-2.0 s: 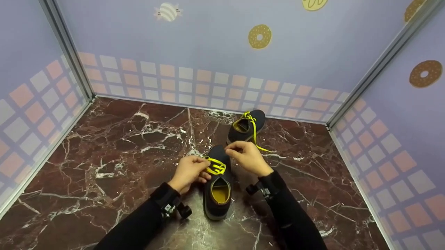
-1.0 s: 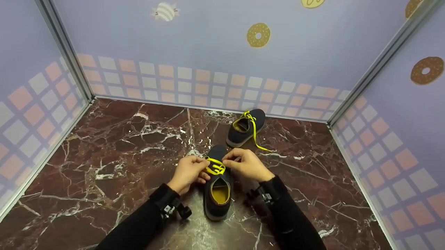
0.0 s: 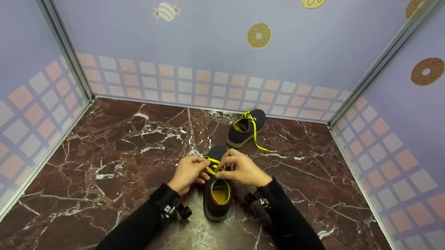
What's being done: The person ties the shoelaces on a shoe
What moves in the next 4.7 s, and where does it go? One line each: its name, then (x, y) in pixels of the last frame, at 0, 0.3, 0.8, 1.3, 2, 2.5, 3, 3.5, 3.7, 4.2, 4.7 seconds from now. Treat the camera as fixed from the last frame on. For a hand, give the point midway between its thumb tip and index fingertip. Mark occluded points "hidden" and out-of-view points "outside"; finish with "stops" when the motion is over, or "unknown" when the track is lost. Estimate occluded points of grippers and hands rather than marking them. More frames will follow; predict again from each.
left hand: (208, 160) (208, 160) (208, 159) (209, 159) (203, 159) (198, 158) (200, 156) (203, 160) (203, 161) (201, 166) (204, 169)

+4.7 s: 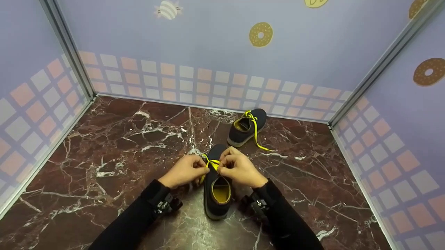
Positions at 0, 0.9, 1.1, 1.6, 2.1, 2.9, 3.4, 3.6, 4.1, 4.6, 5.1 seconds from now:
left hand: (205, 168) (205, 171) (207, 174) (205, 176) (210, 180) (221, 184) (211, 165) (211, 164) (210, 165) stops

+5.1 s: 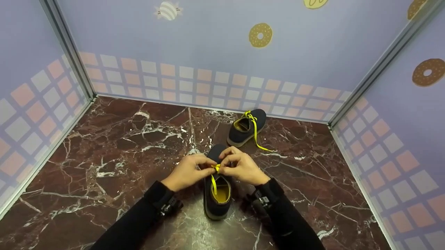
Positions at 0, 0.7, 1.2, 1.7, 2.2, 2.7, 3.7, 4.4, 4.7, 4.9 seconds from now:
right hand: (218, 168) (218, 168) (223, 166) (220, 180) (213, 186) (212, 186) (221, 180) (236, 179) (240, 179) (241, 179)

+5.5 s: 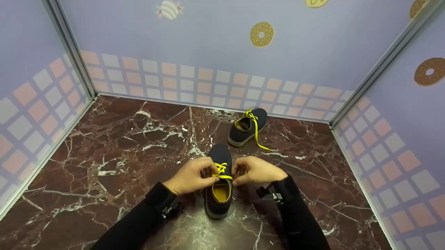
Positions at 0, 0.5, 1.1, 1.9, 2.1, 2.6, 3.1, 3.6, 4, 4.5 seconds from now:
right hand: (231, 177) (226, 177) (233, 173) (233, 171) (232, 168) (230, 168) (228, 166) stops

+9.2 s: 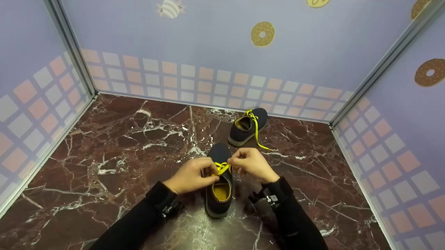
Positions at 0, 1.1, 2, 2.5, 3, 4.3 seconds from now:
left hand: (215, 174) (215, 174) (215, 171) (214, 166) (214, 169) (215, 164)
right hand: (227, 160) (222, 159) (222, 159) (220, 160) (221, 161) (220, 166)

